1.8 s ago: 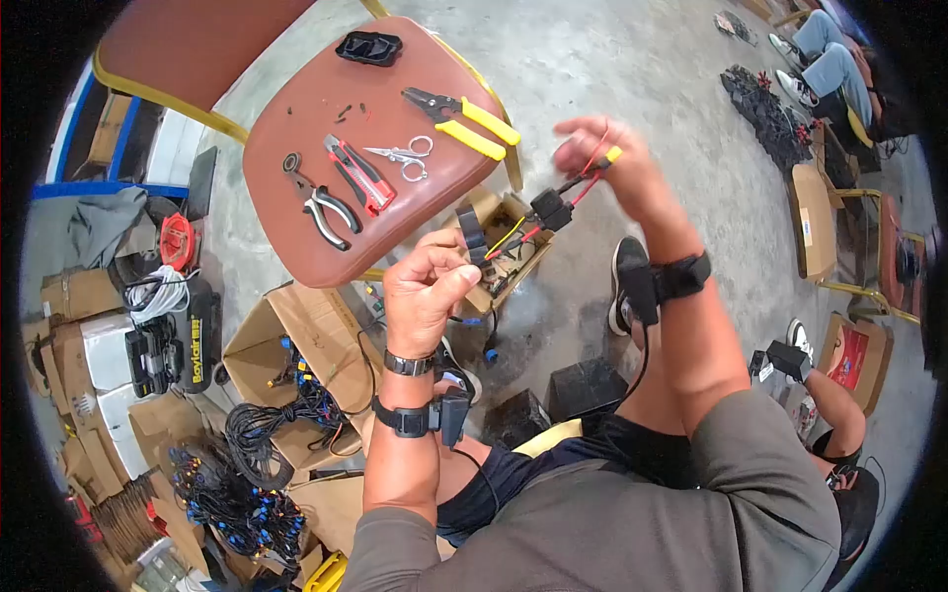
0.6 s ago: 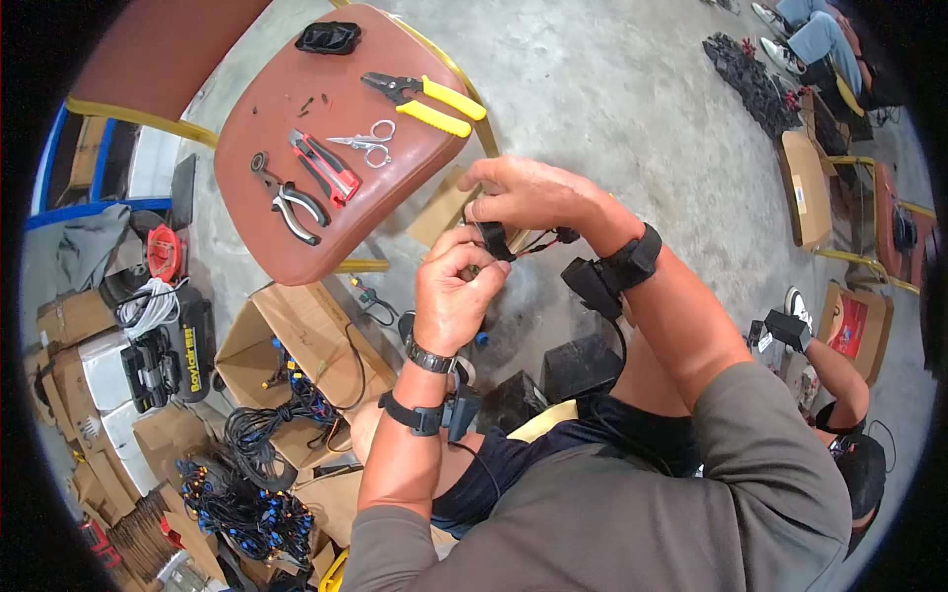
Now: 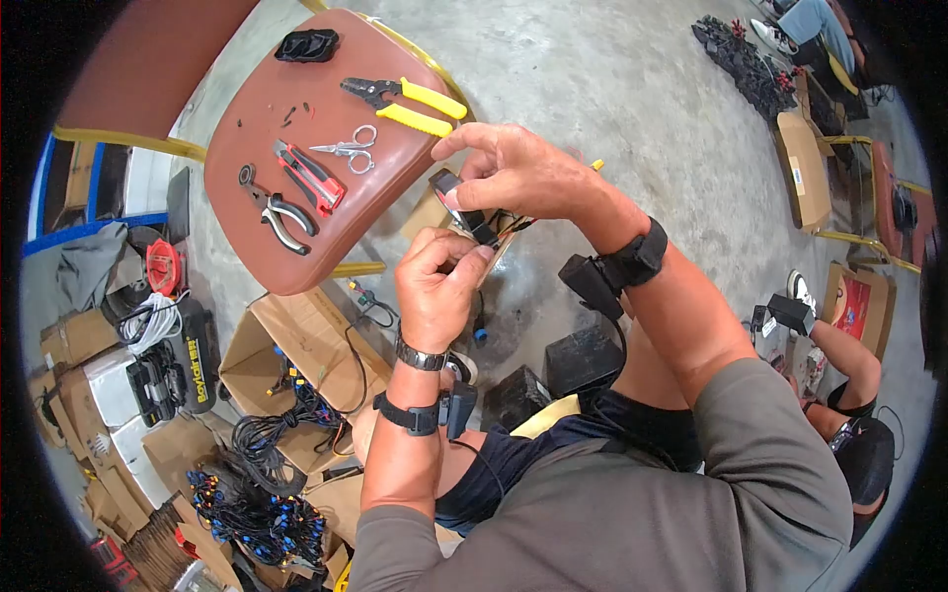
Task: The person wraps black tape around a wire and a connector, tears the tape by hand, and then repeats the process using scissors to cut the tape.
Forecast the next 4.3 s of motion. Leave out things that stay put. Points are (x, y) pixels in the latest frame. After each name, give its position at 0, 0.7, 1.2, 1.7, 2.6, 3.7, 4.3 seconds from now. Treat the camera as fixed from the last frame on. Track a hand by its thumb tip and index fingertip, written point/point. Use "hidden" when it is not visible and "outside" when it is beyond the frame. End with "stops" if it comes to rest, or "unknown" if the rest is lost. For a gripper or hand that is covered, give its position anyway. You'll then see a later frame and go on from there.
black electrical tape roll: (450, 189) (446, 215) (435, 233) (473, 244) (488, 255) (442, 202) (411, 202)
wire harness with fuse holder and yellow connector: (512, 225) (486, 131) (421, 183) (442, 184) (447, 194) (452, 186) (432, 180)
left hand: (484, 255)/(477, 256) (437, 239)/(427, 214) (411, 237)/(399, 211) (433, 241)/(418, 215) (427, 253)/(406, 226) (430, 244)/(429, 225) (428, 244)/(424, 218)
right hand: (458, 200)/(445, 165) (462, 239)/(431, 184) (465, 244)/(438, 218) (444, 221)/(449, 220) (444, 237)/(446, 233) (462, 228)/(440, 189) (446, 219)/(438, 207)

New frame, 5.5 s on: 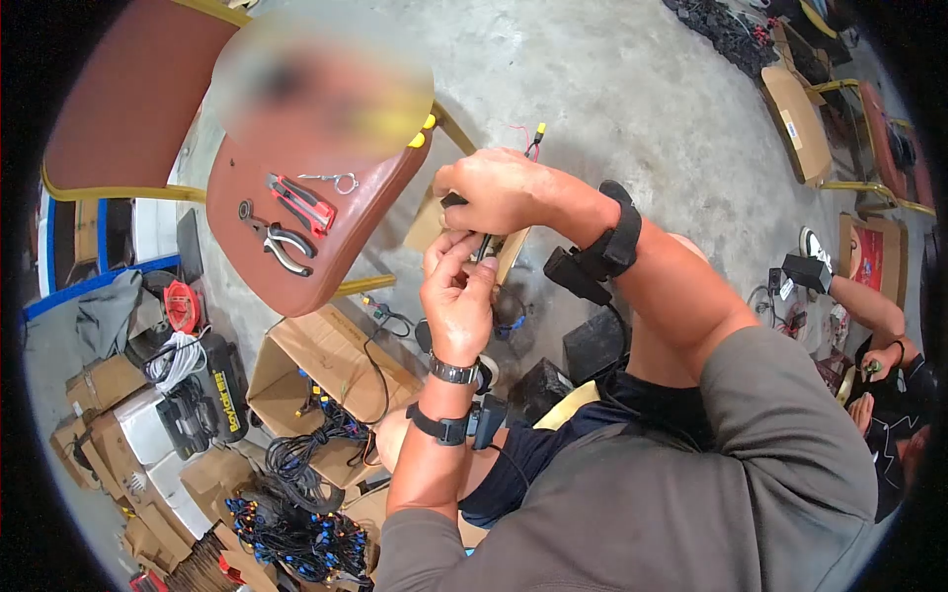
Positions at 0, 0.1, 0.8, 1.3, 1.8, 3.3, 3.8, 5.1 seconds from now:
black electrical tape roll: (453, 201) (453, 196) (438, 205) (429, 204) (436, 218) (456, 234) (429, 241) (417, 253)
wire harness with fuse holder and yellow connector: (483, 246) (481, 245) (484, 243) (472, 236) (430, 161) (429, 209) (442, 235) (445, 250)
left hand: (488, 259)/(483, 244) (484, 260)/(478, 246) (480, 254)/(479, 252) (467, 251)/(459, 248) (423, 247)/(411, 227) (433, 249)/(420, 240) (435, 255)/(428, 256) (428, 272)/(420, 270)
right hand: (454, 215)/(453, 195) (453, 213)/(448, 191) (443, 221)/(429, 192) (442, 218)/(417, 187) (451, 223)/(418, 198) (441, 235)/(443, 223) (461, 225)/(468, 225) (487, 245)/(470, 225)

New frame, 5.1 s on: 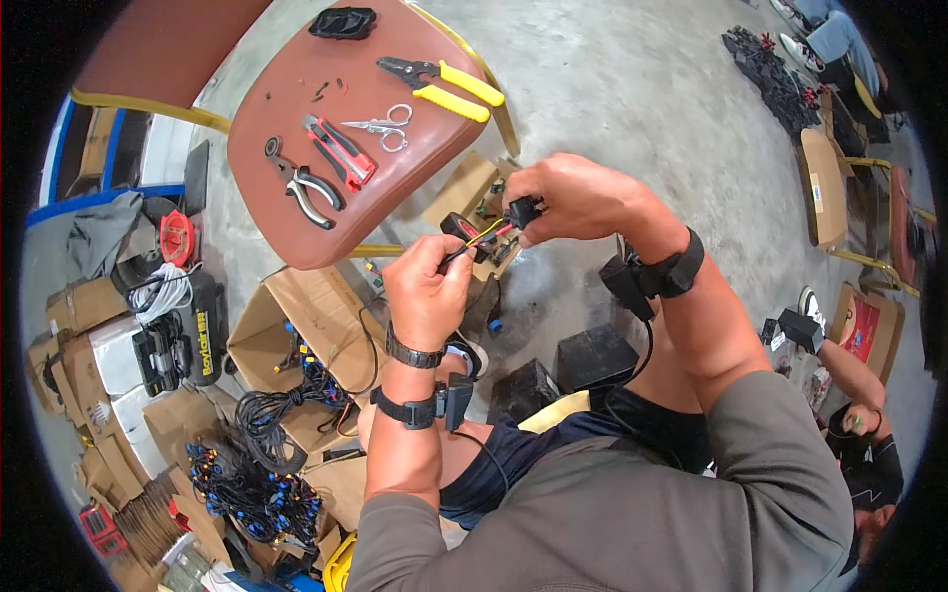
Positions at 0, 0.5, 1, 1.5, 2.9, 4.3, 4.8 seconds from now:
black electrical tape roll: (459, 229) (478, 231) (509, 226) (487, 185) (489, 216) (486, 208) (489, 216)
wire harness with fuse holder and yellow connector: (489, 232) (524, 251) (535, 237) (538, 232) (466, 178) (465, 178) (470, 186)
left hand: (466, 251)/(458, 248) (503, 264)/(499, 258) (514, 252)/(504, 245) (502, 249)/(496, 247) (463, 224)/(449, 200) (462, 225)/(451, 203) (463, 217)/(454, 207)
right hand: (533, 237)/(519, 213) (494, 223)/(478, 203) (500, 204)/(493, 174) (503, 202)/(485, 163) (490, 189)/(484, 198) (484, 217)/(473, 205) (484, 225)/(471, 210)

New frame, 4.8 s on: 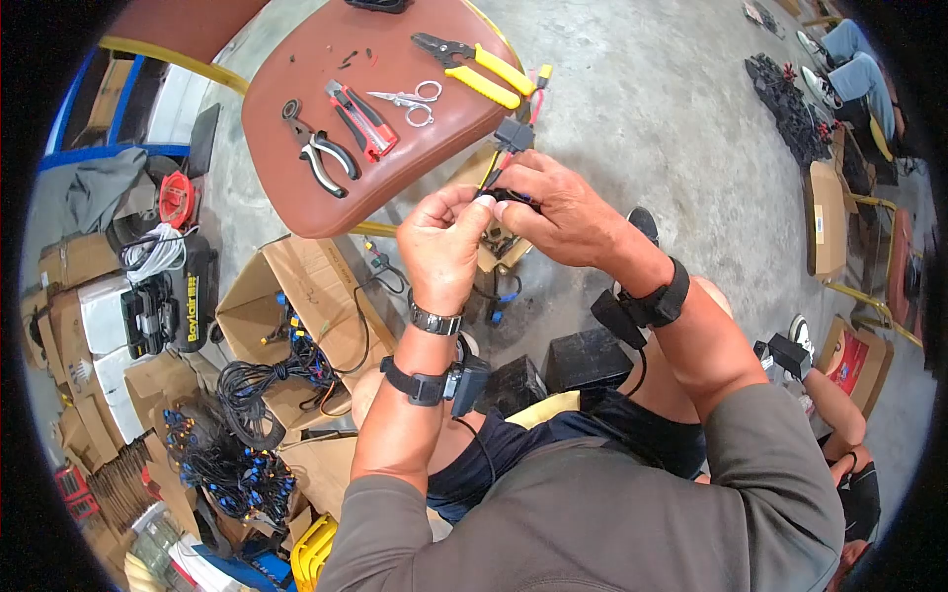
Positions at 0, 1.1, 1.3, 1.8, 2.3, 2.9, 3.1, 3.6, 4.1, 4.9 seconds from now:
black electrical tape roll: (512, 200) (490, 185) (486, 182) (495, 226) (520, 237) (550, 250) (549, 242) (518, 179) (519, 184) (540, 227)
wire harness with fuse holder and yellow connector: (495, 169) (513, 175) (514, 170) (504, 193) (535, 227) (538, 244) (553, 236) (558, 227) (541, 191) (510, 172)
left hand: (485, 199)/(476, 188) (495, 210)/(491, 195) (492, 213)/(484, 192) (475, 217)/(476, 206) (528, 248)/(533, 237) (532, 250)/(532, 239) (533, 251)/(532, 240) (526, 245)/(515, 244) (505, 227)/(506, 207) (498, 215)/(484, 182)
right hand: (507, 207)/(494, 192) (501, 202)/(484, 188) (506, 193)/(484, 175) (542, 239)/(551, 232) (525, 208)/(541, 206) (525, 226)/(520, 211) (530, 220)/(520, 198) (538, 199)/(513, 154) (554, 214)/(506, 154) (509, 204)/(514, 212)

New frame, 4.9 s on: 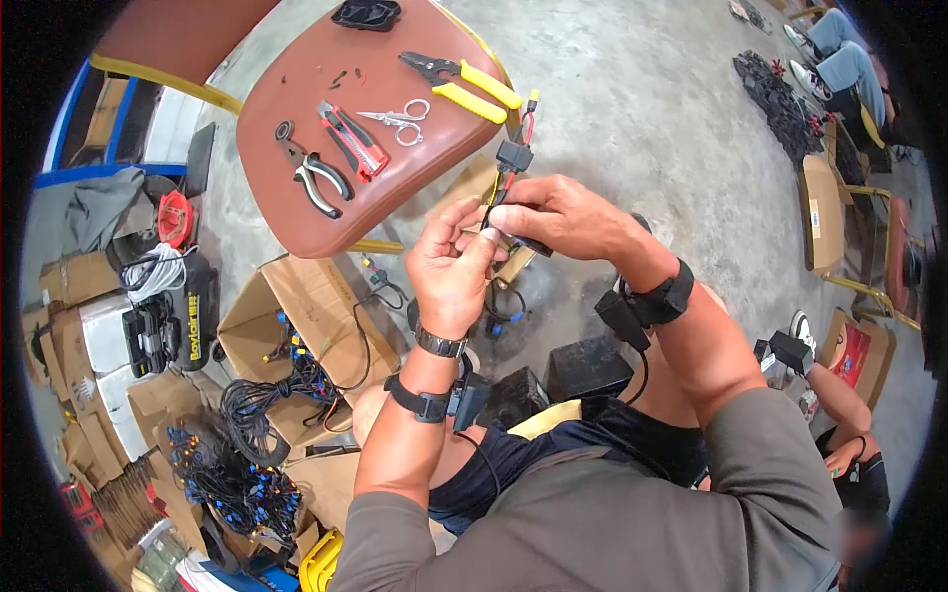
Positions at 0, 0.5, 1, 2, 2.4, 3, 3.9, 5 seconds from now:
black electrical tape roll: (530, 241) (512, 212) (516, 210) (549, 279) (530, 247) (505, 201) (521, 228) (502, 210)
wire harness with fuse holder and yellow connector: (499, 188) (501, 187) (501, 190) (566, 256) (561, 252) (534, 246) (494, 194) (495, 192)
left hand: (489, 232)/(475, 199) (479, 239)/(461, 203) (495, 237)/(479, 202) (535, 269)/(553, 255) (534, 266)/(535, 250) (522, 258)/(504, 247) (479, 236)/(465, 200) (471, 234)/(461, 201)
right hand: (499, 221)/(505, 227) (503, 219)/(496, 221) (504, 222)/(498, 213) (524, 242)/(534, 234) (515, 233)/(510, 216) (521, 223)/(503, 182) (517, 203)/(517, 213) (489, 215)/(479, 203)

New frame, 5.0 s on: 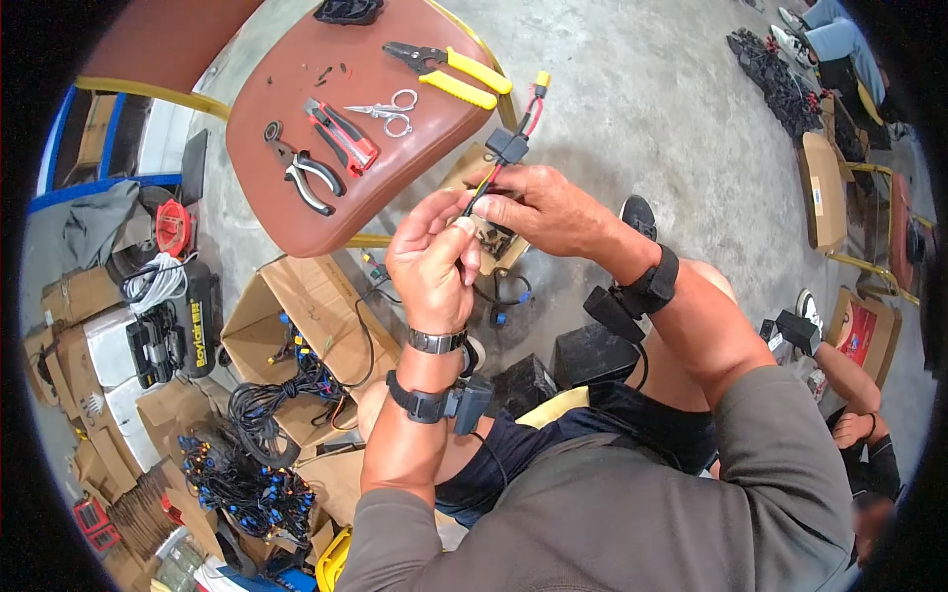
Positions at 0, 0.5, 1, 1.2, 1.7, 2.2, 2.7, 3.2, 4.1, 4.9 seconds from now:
black electrical tape roll: (496, 197) (480, 225) (554, 257) (541, 236) (506, 185) (496, 194) (498, 218) (510, 224) (502, 198) (530, 231)
wire harness with fuse holder and yellow connector: (487, 179) (486, 193) (567, 244) (562, 240) (546, 228) (532, 204) (481, 171) (486, 175) (488, 188) (539, 235)
left hand: (465, 223)/(453, 190) (469, 225)/(463, 206) (535, 258)/(552, 247) (531, 252)/(543, 237) (523, 246)/(509, 232) (503, 229)/(486, 213) (467, 217)/(445, 189) (475, 216)/(462, 190) (476, 227)/(457, 205) (518, 248)/(520, 228)
right hand: (484, 203)/(472, 191) (516, 232)/(520, 225) (516, 229)/(527, 224) (508, 218)/(505, 214) (511, 204)/(502, 175) (512, 227)/(485, 171) (515, 226)/(502, 177) (485, 213)/(475, 204) (484, 216)/(476, 210) (526, 202)/(522, 189)

